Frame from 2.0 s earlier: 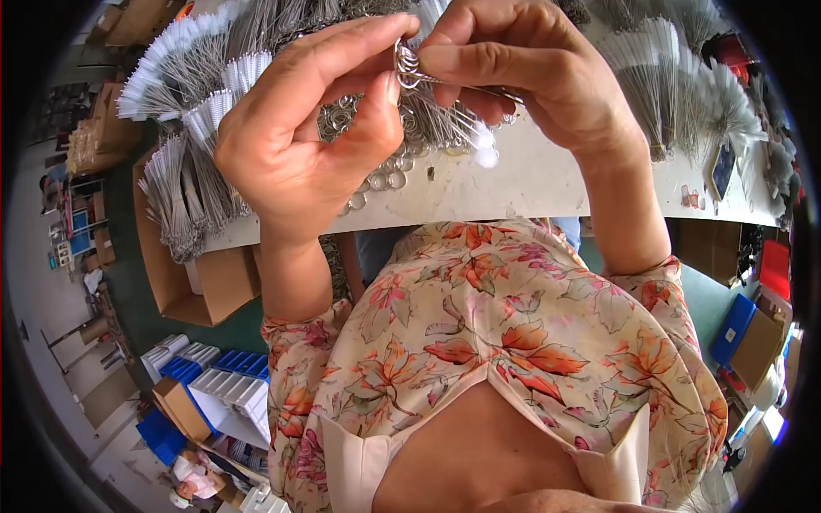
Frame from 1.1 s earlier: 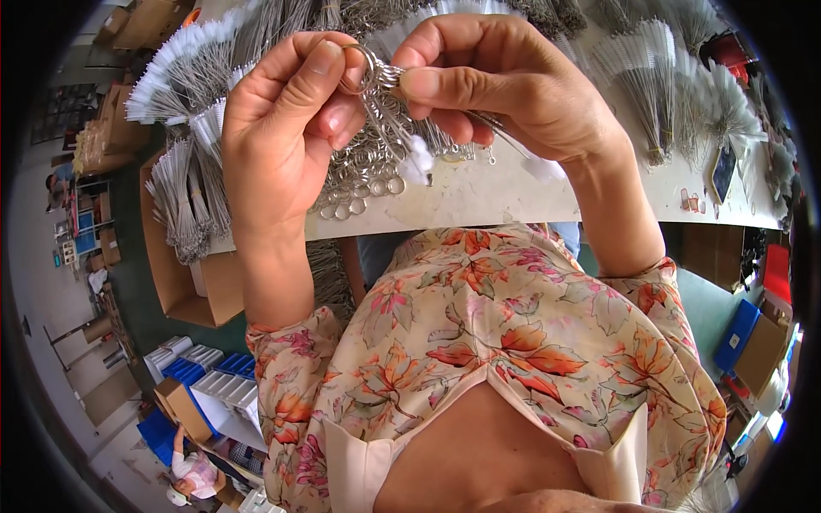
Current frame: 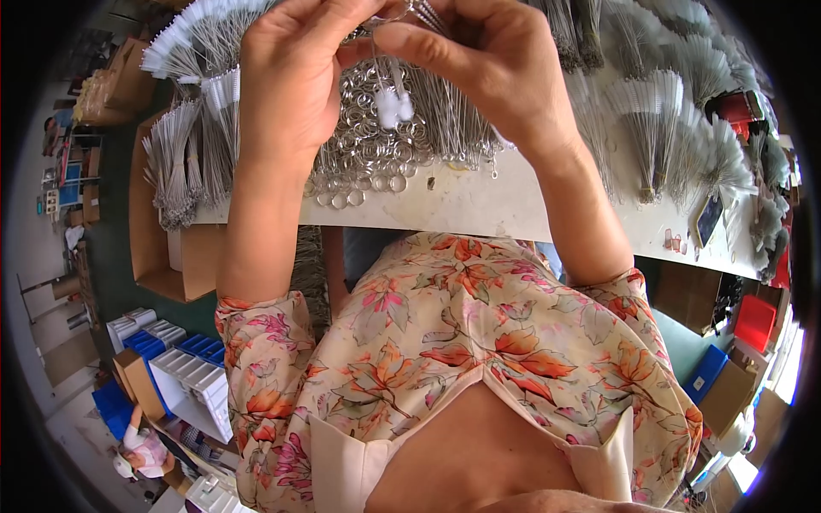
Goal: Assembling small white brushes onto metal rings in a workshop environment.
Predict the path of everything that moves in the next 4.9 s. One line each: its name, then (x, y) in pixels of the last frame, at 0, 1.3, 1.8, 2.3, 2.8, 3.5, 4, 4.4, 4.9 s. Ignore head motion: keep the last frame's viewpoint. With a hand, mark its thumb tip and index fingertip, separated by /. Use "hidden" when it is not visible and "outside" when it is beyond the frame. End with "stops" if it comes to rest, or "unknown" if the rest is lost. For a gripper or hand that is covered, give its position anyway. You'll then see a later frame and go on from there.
white wire brushes on a metal ring: (395, 58) (335, 120) (214, 177) (276, 308) hidden hidden hidden hidden hidden
left hand: outside (322, 160)/(331, 154) (309, 232)/(216, 195) (306, 294)/(305, 287) (321, 258)/(331, 234) (273, 19)/(266, 22) outside (291, 13)/(286, 13) (289, 6)/(280, 10)
right hand: (385, 31)/(387, 29) (285, 150)/(301, 117) (209, 206)/(204, 216) (320, 231)/(312, 218) (392, 162)/(383, 161) outside outside outside (567, 7)/(577, 10)

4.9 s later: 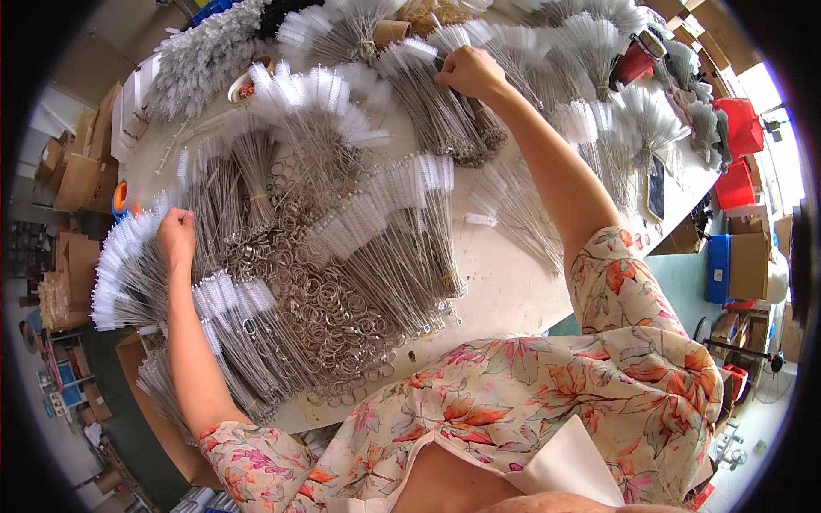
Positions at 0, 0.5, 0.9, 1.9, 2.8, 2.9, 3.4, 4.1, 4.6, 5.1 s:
bunch of white wire brushes: (443, 54) (449, 35) (452, 58) (461, 173) (506, 310) (499, 343) (524, 303) (457, 347) (391, 376) (372, 373)
metal ring: hidden hidden hidden hidden hidden hidden hidden (388, 376) (378, 407) (365, 399)
left hand: (189, 211)/(184, 217) (170, 191)/(169, 195) (138, 222)/(142, 207) (467, 229)/(467, 210) (469, 353)/(461, 338) (464, 372)/(458, 365) (367, 302)/(364, 295) (377, 363)/(384, 351) (380, 397)/(369, 384) (364, 396)/(353, 381)
right hand: (439, 80)/(449, 74) (447, 57)/(456, 51) (547, 23)/(542, 26) (464, 236)/(439, 221) (495, 324)/(491, 324) (473, 358)/(472, 361) (467, 328)/(461, 322) (409, 386)/(402, 387) (401, 402)/(395, 396) (376, 394)/(373, 383)

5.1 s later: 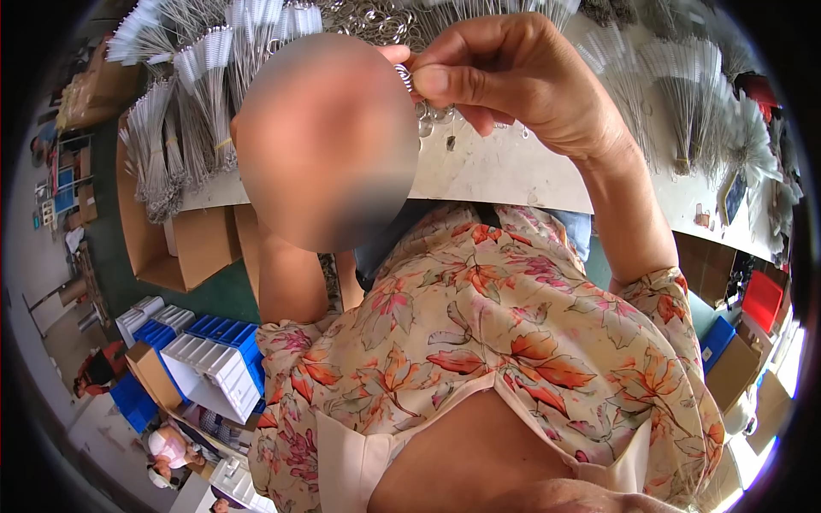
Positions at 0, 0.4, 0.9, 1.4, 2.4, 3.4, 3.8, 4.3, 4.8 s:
bunch of white wire brushes: (417, 82) (422, 108) (419, 87) (524, 150) (503, 143) stops
metal ring: (400, 74) (402, 93) (412, 81) (428, 152) (405, 175) stops
bunch of small white wire brushes: hidden hidden hidden hidden hidden (623, 47) (734, 76) (731, 131) (739, 131)
left hand: (388, 101)/(394, 54) (399, 113)/(386, 64) (398, 102)/(397, 60) (347, 83)/(348, 67) (227, 66)/(217, 77) (174, 127)/(173, 132) (149, 125)/(149, 120) (194, 91)/(209, 86) (292, 54)/(318, 59)
right hand: (419, 80)/(415, 86) (436, 101)/(427, 113) (435, 89)/(427, 93) (448, 163)/(438, 159) (509, 7)/(511, 4) (631, 77)/(629, 73) (739, 82)/(727, 74) (732, 134)/(735, 142) (737, 133)/(738, 137)

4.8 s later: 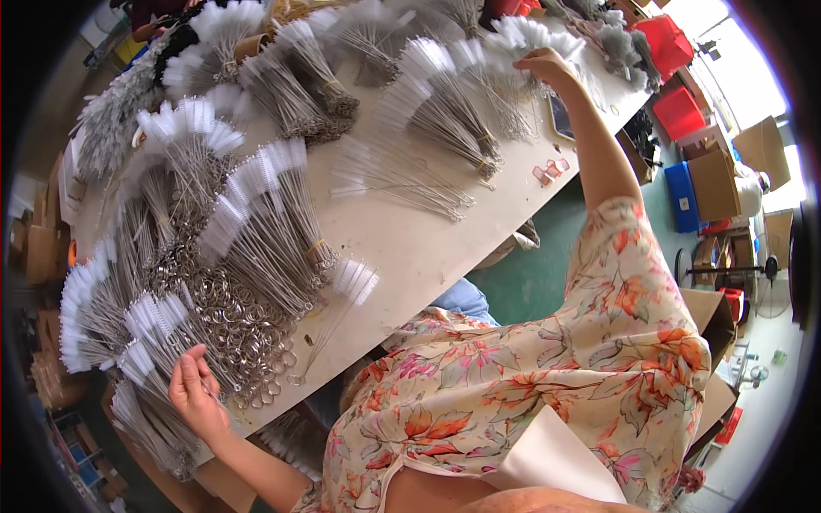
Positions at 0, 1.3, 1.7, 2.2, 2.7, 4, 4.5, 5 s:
bunch of white wire brushes: (339, 312) (339, 312) (339, 312) (337, 303) (297, 342) (316, 365) (274, 369) (271, 380)
metal ring: (295, 381) (295, 381) (295, 381) (283, 372) (273, 372) (251, 372) (225, 391) (212, 406)
bunch of small white wire brushes: (516, 62) (487, 208) (427, 340) (349, 327) (302, 370) (273, 379) (271, 377) (229, 394)
left hand: (183, 357)/(198, 348) (364, 332)/(353, 313) (375, 379)/(362, 372) (290, 379)/(283, 378) (269, 378)/(264, 362) (245, 392)/(223, 354) (201, 397)/(212, 376) (210, 418)/(210, 394)
right hand: (515, 66)/(521, 66) (433, 254)/(432, 250) (391, 345)/(404, 350) (318, 378)/(315, 372) (303, 374)/(302, 368) (275, 386)/(265, 372) (260, 386)/(257, 378) (231, 404)/(234, 394)

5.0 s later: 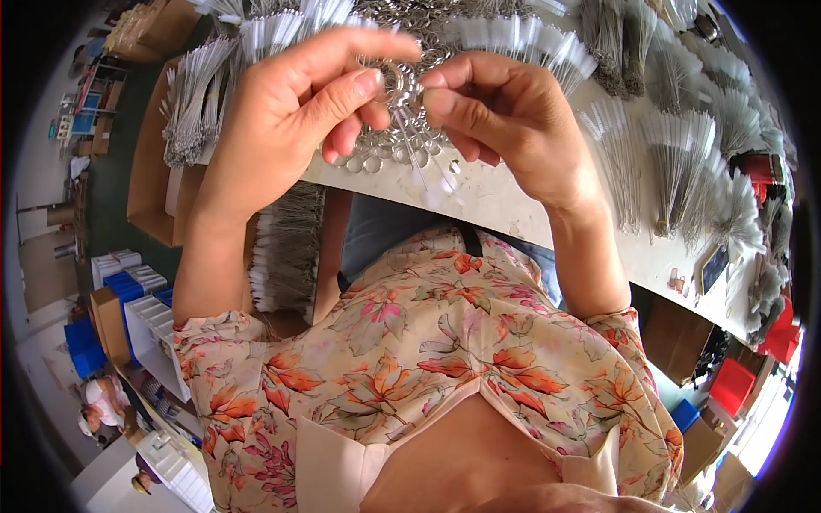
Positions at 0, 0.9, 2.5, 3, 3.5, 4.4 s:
bunch of white wire brushes: (423, 147) (228, 235) hidden hidden hidden hidden
left hand: (383, 82)/(402, 74) (201, 199)/(213, 199) unknown
right hand: (432, 98)/(427, 102) (361, 182)/(357, 173) (591, 207)/(541, 78) unknown

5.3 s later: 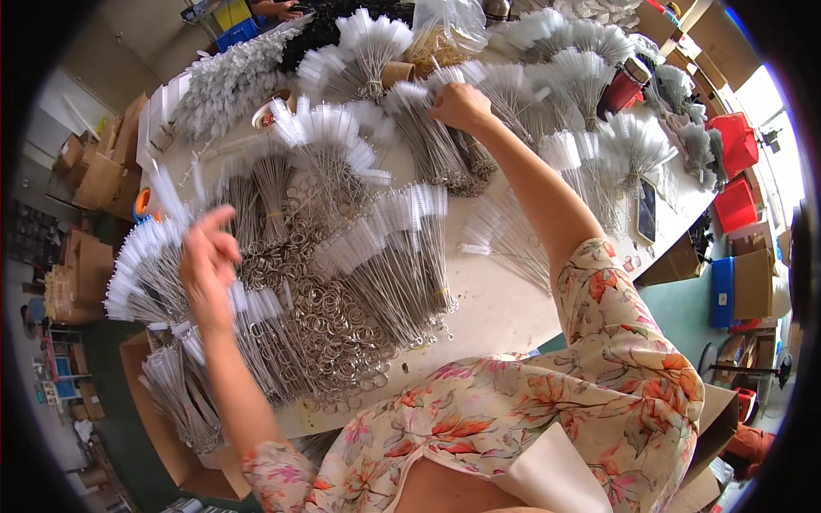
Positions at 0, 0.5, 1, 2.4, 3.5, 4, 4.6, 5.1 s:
bunch of white wire brushes: (430, 100) (427, 79) (524, 96) (522, 298) (508, 331) (419, 336) (421, 356) (371, 396)
metal ring: hidden hidden hidden hidden (321, 312) (336, 323) (351, 388) (341, 394)
left hand: (186, 234)/(229, 213) (296, 332)/(321, 313) (252, 353)/(272, 336) (470, 356)/(469, 346) (318, 311)/(307, 311) (328, 322)/(330, 330) (340, 397)/(337, 370) (348, 404)/(330, 385)
right hand: (431, 109)/(440, 102) (435, 85)/(438, 80) (525, 103)/(538, 99) (511, 291)/(506, 289) (455, 336)/(454, 333) (371, 340)/(366, 334) (379, 384)/(370, 387) (375, 405)/(362, 397)

